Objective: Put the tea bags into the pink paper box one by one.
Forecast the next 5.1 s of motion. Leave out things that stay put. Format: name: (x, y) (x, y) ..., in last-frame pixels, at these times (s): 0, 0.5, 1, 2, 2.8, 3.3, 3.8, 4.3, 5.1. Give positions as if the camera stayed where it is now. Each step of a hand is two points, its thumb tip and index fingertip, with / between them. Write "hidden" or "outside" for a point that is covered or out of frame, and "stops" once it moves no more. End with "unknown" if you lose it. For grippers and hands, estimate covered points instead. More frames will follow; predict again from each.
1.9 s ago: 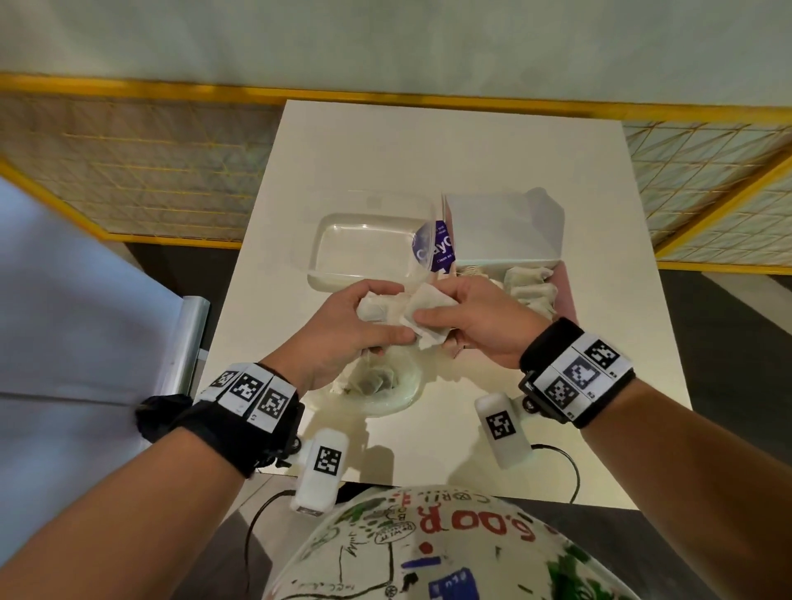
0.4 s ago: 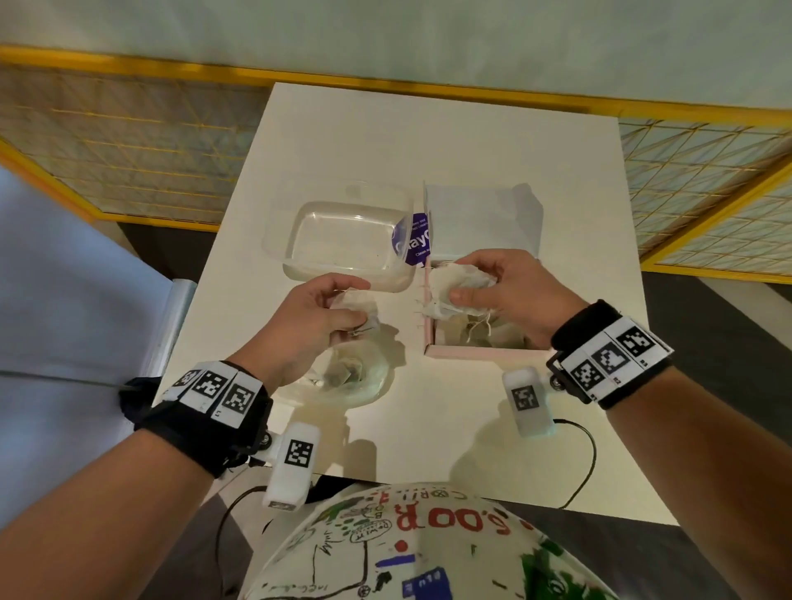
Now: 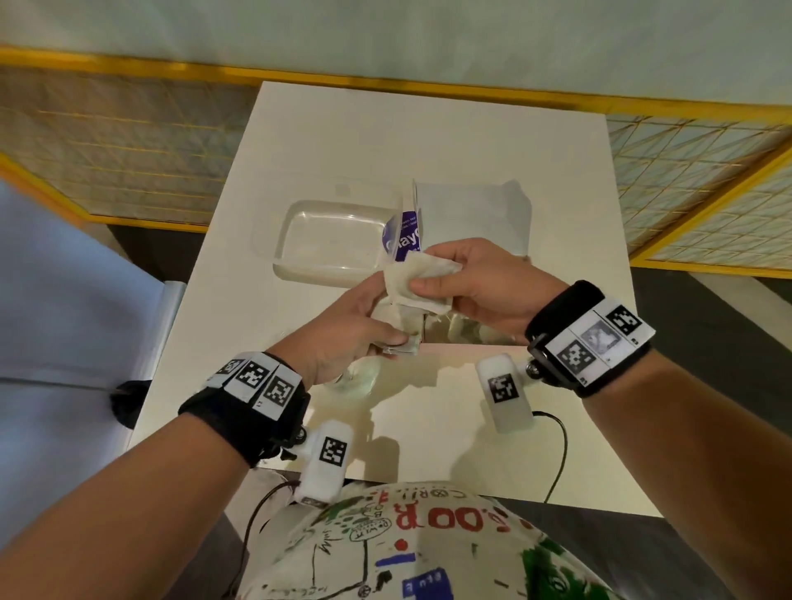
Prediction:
white tea bag: (417, 280) (479, 248) (474, 313) hidden hidden hidden hidden hidden hidden
white tea bag: (402, 330) (384, 326) (390, 327) (387, 308) (393, 299) (441, 324) (441, 316) (441, 308) (443, 320)
left hand: (407, 342)/(420, 288) (388, 320)/(399, 311) (392, 322)/(402, 311) (394, 326)/(388, 273) (401, 325)/(391, 266) (419, 339)/(436, 334) (414, 346)/(437, 339) (401, 342)/(437, 341) (404, 343)/(437, 340)
right hand: (415, 291)/(402, 277) (463, 253)/(470, 252) (498, 329)/(494, 329) (451, 328)/(439, 334) (404, 302)/(414, 301) (455, 328)/(451, 330) (435, 335)/(455, 324) (438, 322)/(454, 302) (458, 284)/(462, 291)

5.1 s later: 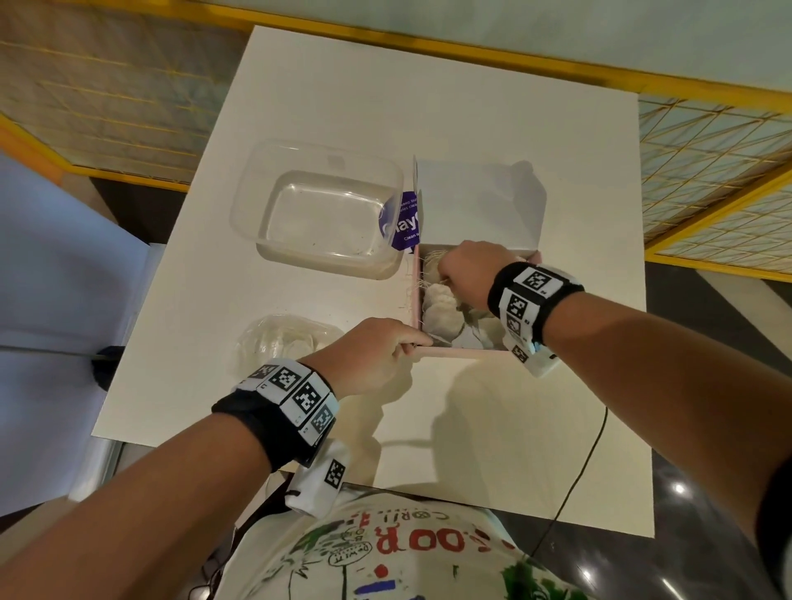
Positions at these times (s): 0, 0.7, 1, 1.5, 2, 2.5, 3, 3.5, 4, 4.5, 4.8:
clear plastic bag: (285, 343) (285, 343) (285, 343) (285, 343) (285, 343) (285, 343) (285, 343) (285, 343) (285, 343) (257, 362) (275, 369)
left hand: (393, 342)/(429, 340) (388, 345)/(427, 339) (386, 347)/(428, 341) (388, 346)/(427, 340) (385, 337)/(424, 322) (399, 247)/(419, 257) (423, 361)/(433, 347) (419, 345)/(425, 340) (281, 336)/(289, 338) (265, 369)/(256, 366) (285, 368)/(291, 343)
right hand: (457, 279)/(460, 287) (462, 290)/(460, 287) (450, 306)/(434, 287) (458, 316)/(464, 322) (461, 307)/(460, 297) (399, 316)/(398, 307) (468, 317)/(458, 316) (427, 338)/(425, 347) (358, 320)/(342, 318) (302, 371)/(308, 340) (299, 361)/(300, 360)

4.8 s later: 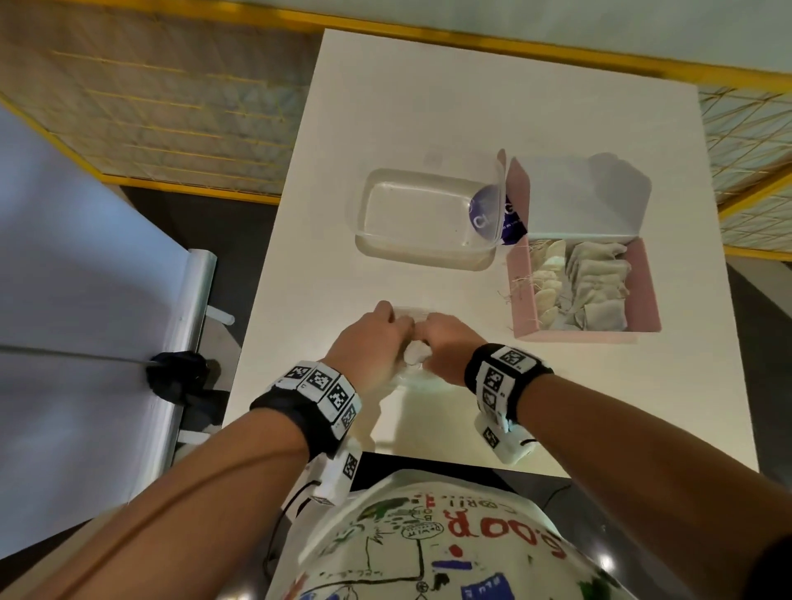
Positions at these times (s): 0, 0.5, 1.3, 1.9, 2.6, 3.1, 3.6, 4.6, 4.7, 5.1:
clear plastic bag: (415, 359) (442, 362) (433, 358) stops
white tea bag: (417, 353) (458, 319) (446, 291) (427, 292) (449, 280) (587, 286) (553, 319) hidden hidden hidden
white tea bag: hidden (415, 345) (415, 319) (412, 316) (434, 307) (435, 319) (445, 327) (471, 308) (480, 305) (611, 285)
left hand: (406, 359)/(405, 335) (402, 359)/(402, 350) (408, 321)/(422, 324) (424, 302)/(435, 298) (440, 310)/(446, 298) (434, 318)/(450, 303) (443, 323)/(456, 312) (464, 334)/(471, 270) (477, 335)/(476, 265) (474, 330)/(484, 300)
right hand: (420, 351)/(416, 351) (448, 341)/(443, 317) (450, 278)/(456, 283) (430, 288)/(429, 260) (456, 281)/(457, 280) (596, 280)/(599, 287) (548, 332)/(548, 322) (488, 300)/(485, 265) (472, 311)/(467, 271) (611, 284)/(615, 277)

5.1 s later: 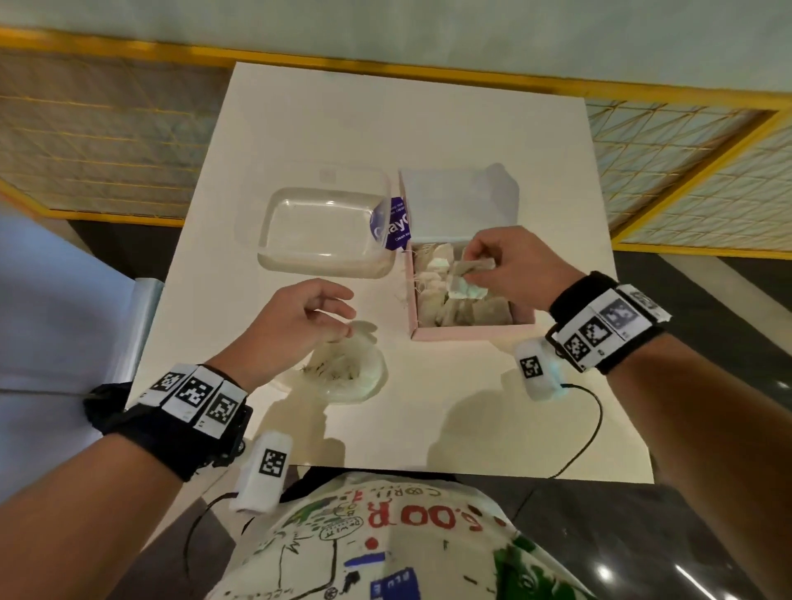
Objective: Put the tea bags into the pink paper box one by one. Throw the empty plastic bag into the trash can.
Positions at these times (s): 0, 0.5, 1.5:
clear plastic bag: (344, 367) (344, 367) (316, 369)
white tea bag: (467, 280) (477, 303) hidden
left hand: (342, 331)/(351, 301) (364, 340)/(376, 318) (227, 361)/(229, 360)
right hand: (467, 279)/(468, 272) (498, 310)/(497, 317) (369, 364)/(371, 362)

